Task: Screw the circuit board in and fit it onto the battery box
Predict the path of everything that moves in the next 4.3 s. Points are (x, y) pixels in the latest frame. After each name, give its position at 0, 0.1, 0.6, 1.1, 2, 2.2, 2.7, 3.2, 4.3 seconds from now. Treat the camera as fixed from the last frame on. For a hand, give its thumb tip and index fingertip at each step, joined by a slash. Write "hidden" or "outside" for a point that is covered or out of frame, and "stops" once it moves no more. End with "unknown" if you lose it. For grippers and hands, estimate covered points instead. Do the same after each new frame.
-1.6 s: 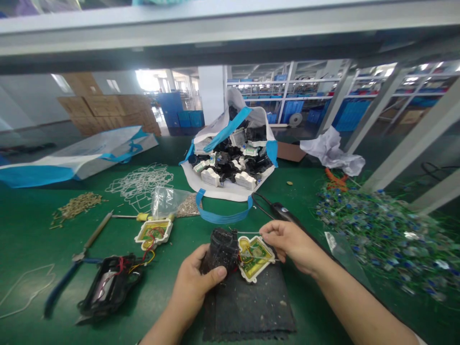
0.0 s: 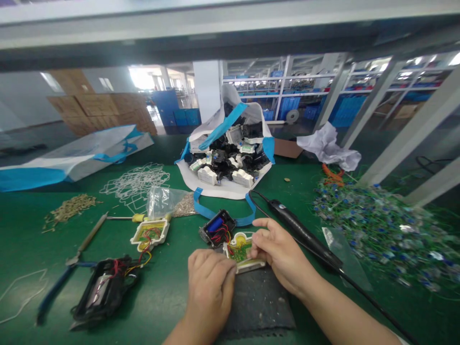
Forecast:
white housing with circuit board: (244, 253) (244, 252) (240, 254) (240, 254) (243, 250) (242, 251) (224, 232) (218, 229) (240, 260)
thin white gasket ring: hidden hidden hidden (246, 285) (252, 235) (252, 233) (238, 252) (251, 262) (239, 287)
left hand: (229, 266)/(236, 268) (224, 262)/(231, 262) (227, 275)/(228, 278) (231, 276)/(234, 267) (227, 264)/(227, 267) (226, 263)/(226, 266) (213, 241)/(212, 249) (207, 241)/(206, 246) (235, 284)/(226, 294)
right hand: (252, 234)/(256, 225) (251, 235)/(252, 228) (248, 246)/(245, 243) (252, 264)/(244, 260) (259, 233)/(258, 230) (258, 231)/(258, 228) (250, 240)/(249, 233) (257, 248)/(255, 244) (279, 229)/(264, 223)

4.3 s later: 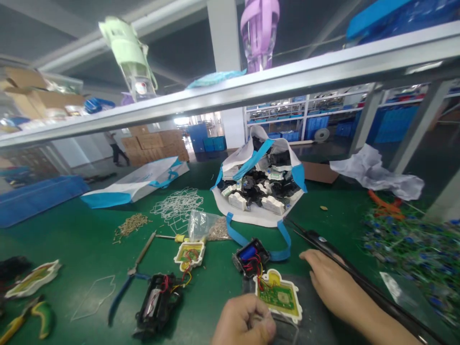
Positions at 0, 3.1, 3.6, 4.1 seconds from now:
white housing with circuit board: (279, 297) outside outside outside
black electric screwdriver: (345, 268) (342, 229) (341, 229) hidden
left hand: (277, 323)/(266, 335) outside outside outside
right hand: (320, 268)/(301, 259) (296, 249)/(295, 229) (294, 249)/(296, 234) unknown

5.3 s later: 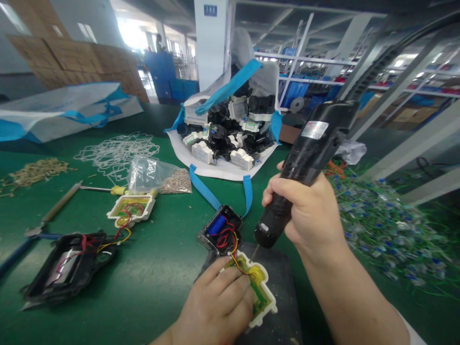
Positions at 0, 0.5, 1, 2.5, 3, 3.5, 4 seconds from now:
white housing with circuit board: (253, 290) (256, 291) (256, 292) (254, 288) (252, 280) (230, 258) (217, 246)
black electric screwdriver: (302, 168) (300, 171) (298, 172) (292, 176) (322, 166) (298, 190) (303, 227)
left hand: (250, 296)/(257, 293) (253, 302)/(257, 296) (255, 303)/(258, 297) (247, 296)/(253, 291) (239, 283)/(249, 284) (227, 266)/(227, 255) (216, 251)/(212, 230)
right hand: (275, 183)/(284, 170) (276, 185)/(292, 178) (274, 186)/(281, 171) (268, 189)/(275, 177) (295, 168)/(302, 158) (283, 176)/(289, 174) (270, 221)/(266, 208)

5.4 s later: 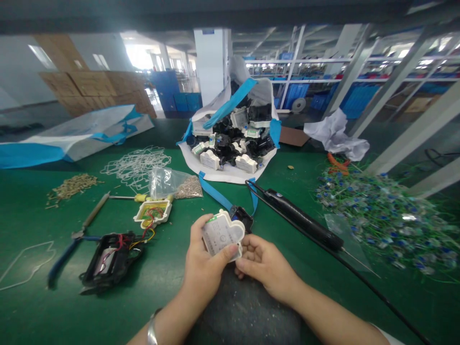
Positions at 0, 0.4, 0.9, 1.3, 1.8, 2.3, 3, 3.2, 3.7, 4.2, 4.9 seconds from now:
black battery box with blue cell: (241, 218) (241, 218) (241, 218) (241, 218) (241, 218) (241, 218) (241, 218) (241, 218) (236, 227) (237, 229) (219, 232)
white housing with circuit board: (224, 237) (224, 238) (224, 237) (234, 241) (260, 277) (256, 276) (248, 275) (248, 275) (248, 280) (247, 284) (255, 286)
left hand: (232, 243)/(210, 218) (230, 240)/(210, 219) (227, 239)/(211, 219) (227, 256)/(223, 233) (258, 319)/(260, 278) unknown
right hand: (234, 262)/(235, 252) (235, 259)/(233, 253) (238, 257)/(236, 249) (262, 278)/(258, 277) (264, 236)/(268, 242) unknown

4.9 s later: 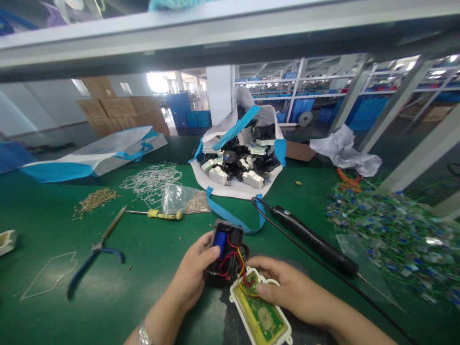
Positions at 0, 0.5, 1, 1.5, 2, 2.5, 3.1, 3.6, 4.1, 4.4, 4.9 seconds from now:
black battery box with blue cell: (226, 251) (209, 240) (210, 246) (233, 259) (226, 255) (223, 257) (227, 252) (217, 243) (209, 241) (210, 242) (211, 246)
white housing with circuit board: (260, 310) (268, 275) (270, 248) (266, 264) (281, 271) (280, 270) (266, 271) (274, 263) (275, 263) (260, 261) (259, 244)
left hand: (222, 246)/(226, 232) (209, 241)/(202, 221) (207, 243)/(212, 230) (226, 264)/(228, 235) (224, 251)/(226, 238) (224, 252)/(223, 242) (226, 258)/(217, 235) (214, 247)/(204, 229) (205, 234)/(201, 226) (206, 236)/(203, 228) (206, 239)/(205, 228)
right hand: (258, 288)/(246, 273) (266, 253)/(260, 245) (279, 236)/(275, 231) (269, 259)/(252, 239) (276, 242)/(271, 251) (281, 238)/(278, 248) (257, 279)/(258, 235) (272, 283)/(263, 228) (301, 246)/(261, 237) (268, 247)/(264, 240) (271, 257)/(266, 232)

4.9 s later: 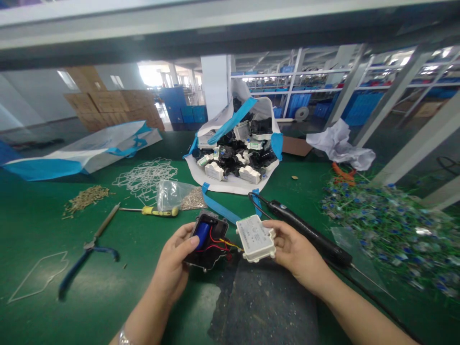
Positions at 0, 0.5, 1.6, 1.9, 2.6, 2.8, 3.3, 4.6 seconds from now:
black battery box with blue cell: (207, 241) (203, 238) (220, 248) (226, 254) (231, 253) (235, 248) (232, 258) (230, 259)
white housing with circuit board: (255, 239) (262, 252) (253, 246) (254, 249) (257, 242) (258, 243) (255, 257) (258, 262)
left hand: (201, 235)/(201, 224) (199, 231)/(198, 225) (211, 235)/(216, 243) (216, 238)/(225, 250) (233, 253)/(228, 248) (233, 254)/(231, 247) (238, 263)/(240, 238) (241, 267)/(236, 246)
right hand: (268, 251)/(263, 226) (269, 237)/(274, 251) (256, 260)/(251, 261) (261, 255)/(256, 259) (250, 267)/(243, 256) (254, 257)/(249, 253) (256, 250)/(251, 244) (256, 250)/(252, 242)

